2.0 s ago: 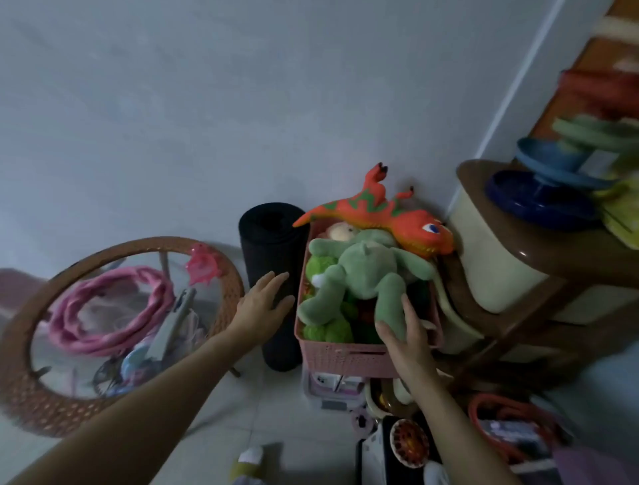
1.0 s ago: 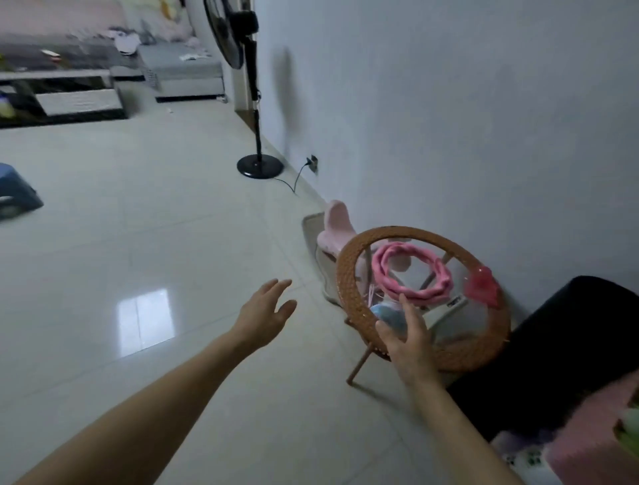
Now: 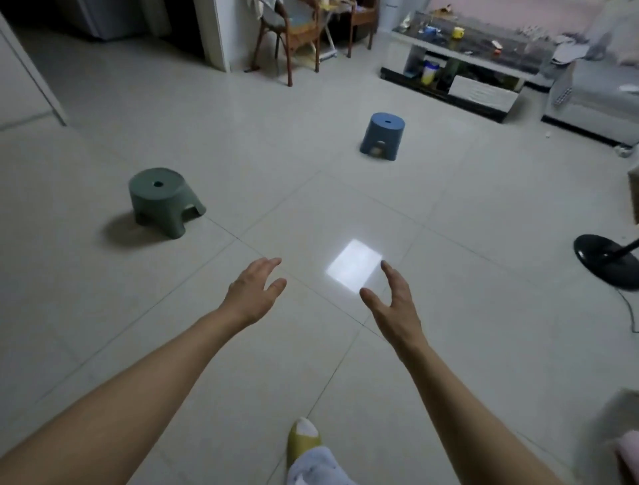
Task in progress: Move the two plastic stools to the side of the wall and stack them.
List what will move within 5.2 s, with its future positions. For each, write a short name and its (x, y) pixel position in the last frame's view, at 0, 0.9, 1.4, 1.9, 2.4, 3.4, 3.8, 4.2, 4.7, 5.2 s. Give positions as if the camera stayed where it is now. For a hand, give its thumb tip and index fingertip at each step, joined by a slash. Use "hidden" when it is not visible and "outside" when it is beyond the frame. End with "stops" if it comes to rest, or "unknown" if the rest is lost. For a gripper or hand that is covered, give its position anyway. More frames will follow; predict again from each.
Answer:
green plastic stool: (164, 200) (164, 200) (164, 200) (164, 200) (164, 200) (159, 198) (152, 167) (163, 129) (218, 112) (276, 101)
left hand: (283, 277)/(278, 257) (147, 209)/(148, 201) (129, 168)/(128, 164) (131, 130)/(128, 129) (144, 133)/(141, 135) (181, 194)/(165, 177) (169, 166)/(160, 143) (169, 129)/(171, 105) (215, 111)/(230, 94) (275, 98)/(290, 84)
right hand: (362, 288)/(382, 258) (199, 205)/(214, 186) (173, 160)/(186, 149) (167, 121)/(176, 115) (169, 121)/(178, 118) (190, 172)/(196, 170) (194, 137)/(202, 134) (205, 105)/(216, 101) (255, 96)/(268, 93) (316, 84)/(329, 82)

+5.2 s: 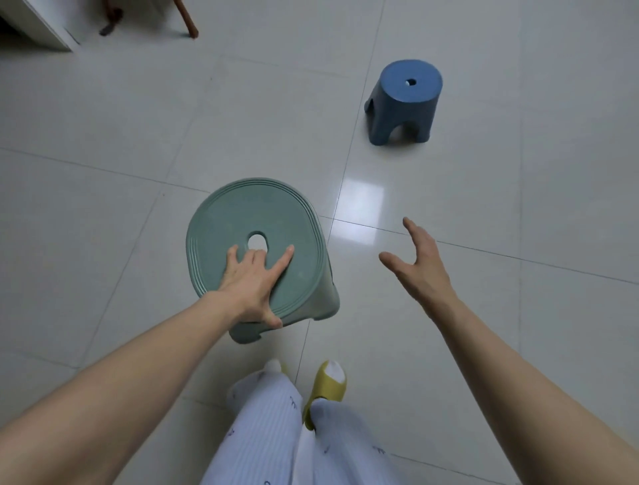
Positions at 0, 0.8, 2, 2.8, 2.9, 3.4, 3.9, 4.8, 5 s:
green plastic stool: (260, 250) (327, 121) (321, 66) (323, 103) (323, 105) (329, 93) (367, 41) (542, 39) (599, 65)
blue plastic stool: (404, 100) (404, 100) (404, 100) (407, 104) (407, 106) (427, 102) (480, 80) (618, 179) outside
left hand: (286, 320)/(292, 241) (351, 141)/(362, 90) (368, 39)/(348, 18) (360, 85)/(344, 69) (360, 87)/(343, 71) (367, 72)/(350, 55) (411, 17)/outside (599, 38)/(608, 5) outside
right hand: (382, 251)/(404, 215) (432, 93)/(454, 72) (424, 15)/(431, 6) (398, 89)/(401, 80) (398, 93)/(401, 79) (414, 82)/(419, 58) (464, 44)/(486, 16) (623, 119)/outside outside

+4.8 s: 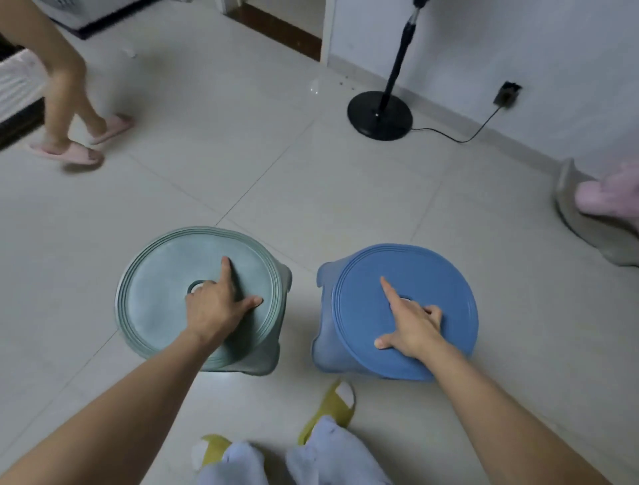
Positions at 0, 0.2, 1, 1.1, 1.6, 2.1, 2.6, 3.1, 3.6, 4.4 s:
green plastic stool: (203, 298) (285, 268) (468, 162) (474, 153) (524, 114) (583, 93) (565, 68) (547, 65) (512, 92) (489, 112)
blue plastic stool: (397, 312) (478, 315) outside outside outside outside outside outside (598, 85) (554, 113)
left hand: (258, 290)/(220, 253) (336, 269)/(305, 229) (512, 179)/(501, 138) (517, 170)/(509, 130) (551, 137)/(559, 102) (592, 118)/(615, 92) (568, 88)/(591, 73) (548, 82)/(566, 72) (517, 110)/(526, 97) (494, 129)/(504, 115)
right hand: (372, 336)/(385, 271) (444, 332)/(466, 271) (587, 277)/outside (593, 262)/outside (630, 203)/outside outside outside (614, 92)/(637, 93) (558, 119)/(574, 113) (527, 142)/(544, 140)

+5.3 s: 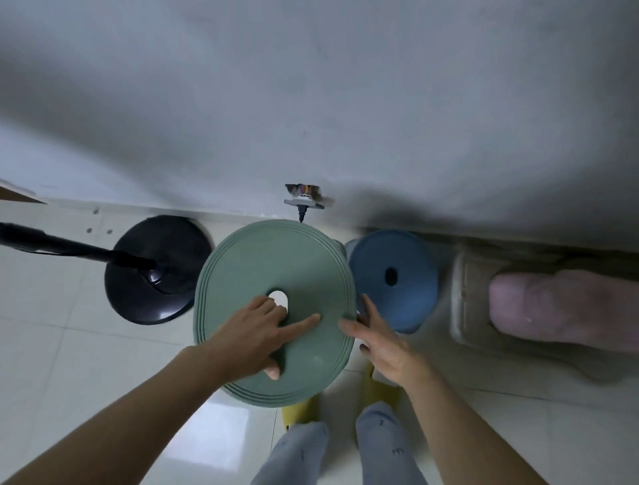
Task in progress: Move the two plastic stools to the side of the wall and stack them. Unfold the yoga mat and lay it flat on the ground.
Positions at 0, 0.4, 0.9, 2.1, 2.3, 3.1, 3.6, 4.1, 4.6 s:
green plastic stool: (276, 312) (351, 298) (389, 282) (384, 282) (397, 278) stops
left hand: (266, 395)/(308, 322) (340, 320)/(330, 252) (365, 286)/(351, 252) (366, 294)/(359, 258) (377, 290)/(371, 253) (386, 274)/(376, 246) (378, 248)/(370, 207) (455, 332)/(450, 216) unknown
right hand: (329, 331)/(352, 292) (413, 331)/(417, 298) (452, 300)/(449, 284) (432, 286)/(432, 268) (449, 286)/(446, 269) (454, 287)/(464, 270) (522, 309)/(543, 288) outside unknown

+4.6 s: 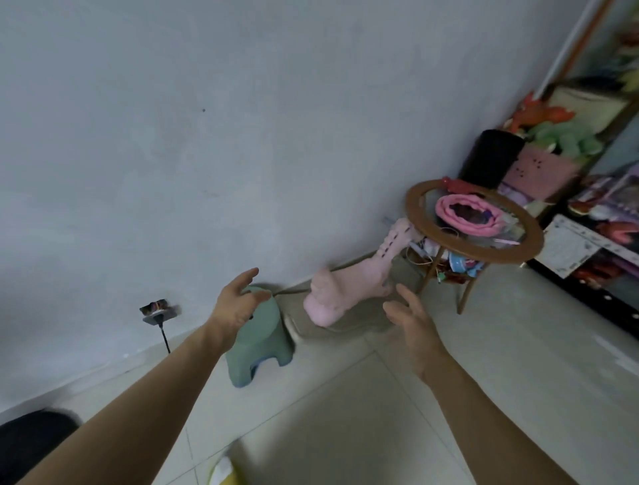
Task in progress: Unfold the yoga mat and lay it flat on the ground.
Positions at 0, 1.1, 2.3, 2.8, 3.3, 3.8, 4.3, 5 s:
rolled black yoga mat: (489, 162) (489, 162) (489, 162) (489, 162) (489, 162) (489, 162) (490, 162) (495, 174)
left hand: (269, 290)/(259, 266) (490, 189)/(493, 175) (626, 163)/(621, 151) (612, 140)/(606, 131) (588, 133)/(572, 127) (548, 126)/(535, 120) (514, 134)/(502, 126) (519, 152)/(505, 142)
right hand: (382, 303)/(388, 283) (571, 211)/(589, 202) outside outside (609, 130)/(602, 125) (565, 125)/(558, 119) (529, 131)/(519, 122) (521, 137)/(511, 127)

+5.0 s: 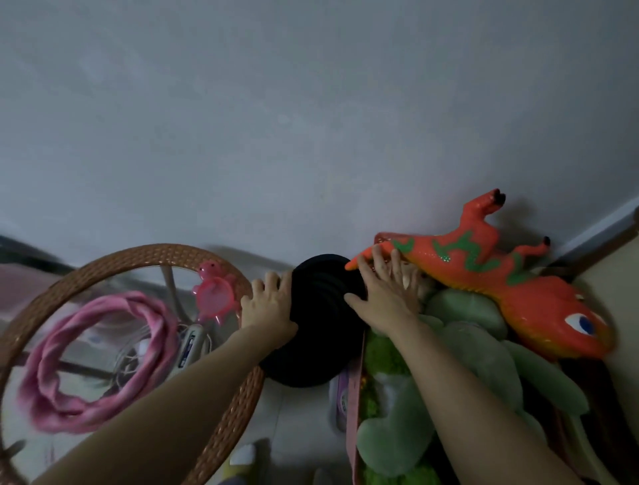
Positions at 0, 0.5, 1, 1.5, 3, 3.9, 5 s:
rolled black yoga mat: (313, 320) (313, 332) (321, 330) (325, 377) outside outside hidden
left hand: (292, 317)/(288, 274) (289, 332)/(278, 288) (243, 418)/(249, 376) (219, 443)/(239, 400) outside outside unknown
right hand: (345, 290)/(360, 250) (310, 319)/(293, 263) (302, 321)/(275, 275) (293, 362)/(271, 325) outside outside unknown

